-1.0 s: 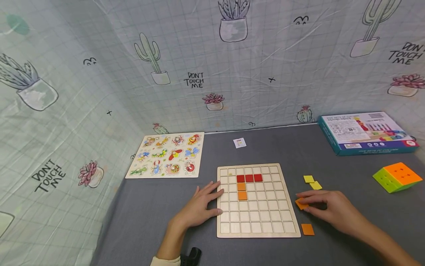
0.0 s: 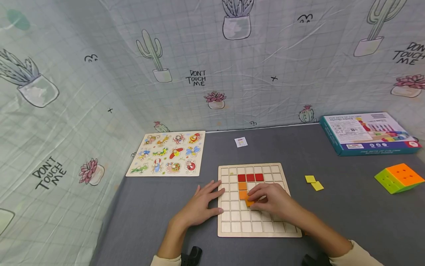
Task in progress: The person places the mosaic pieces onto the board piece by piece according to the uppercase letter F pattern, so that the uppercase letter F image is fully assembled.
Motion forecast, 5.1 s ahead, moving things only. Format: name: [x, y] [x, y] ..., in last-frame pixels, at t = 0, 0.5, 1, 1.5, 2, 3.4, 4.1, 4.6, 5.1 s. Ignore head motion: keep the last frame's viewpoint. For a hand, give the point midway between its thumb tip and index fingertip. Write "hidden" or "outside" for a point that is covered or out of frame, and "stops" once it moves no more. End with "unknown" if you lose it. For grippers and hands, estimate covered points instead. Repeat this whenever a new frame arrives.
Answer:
orange square mosaic tile: [309, 230] [309, 230] [309, 230] [309, 230] [309, 230] [309, 230] [308, 216] [294, 201] [266, 203]
right hand: [248, 206] [242, 208] [243, 208] [243, 209] [246, 211] [306, 233] [306, 222] [293, 206] [264, 207]

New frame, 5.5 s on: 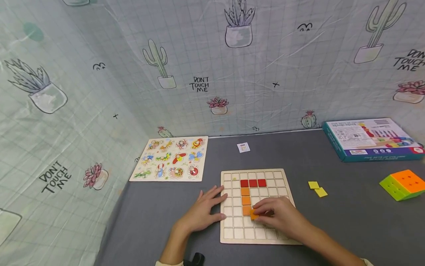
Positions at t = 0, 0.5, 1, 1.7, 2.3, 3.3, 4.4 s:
orange square mosaic tile: [254, 214] [248, 219] stops
right hand: [252, 219] [246, 224] [246, 224] [247, 225] [258, 204] [309, 186] [305, 185]

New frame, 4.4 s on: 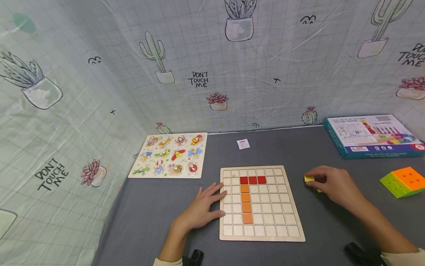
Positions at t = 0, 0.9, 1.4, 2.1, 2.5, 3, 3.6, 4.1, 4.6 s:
yellow square mosaic tile: [309, 179] [264, 195] [255, 198] stops
right hand: [305, 182] [262, 196] [254, 200] [254, 200] [254, 200] [254, 201] [269, 199] [300, 195] [313, 192]

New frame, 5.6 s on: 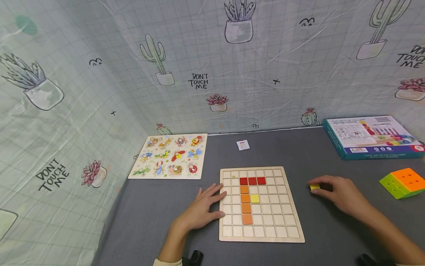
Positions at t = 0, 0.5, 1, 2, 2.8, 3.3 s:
yellow square mosaic tile: [315, 187] [300, 186] [276, 193] [264, 198] [264, 198] hidden
right hand: [309, 190] [295, 188] [274, 196] [263, 200] [262, 201] unknown

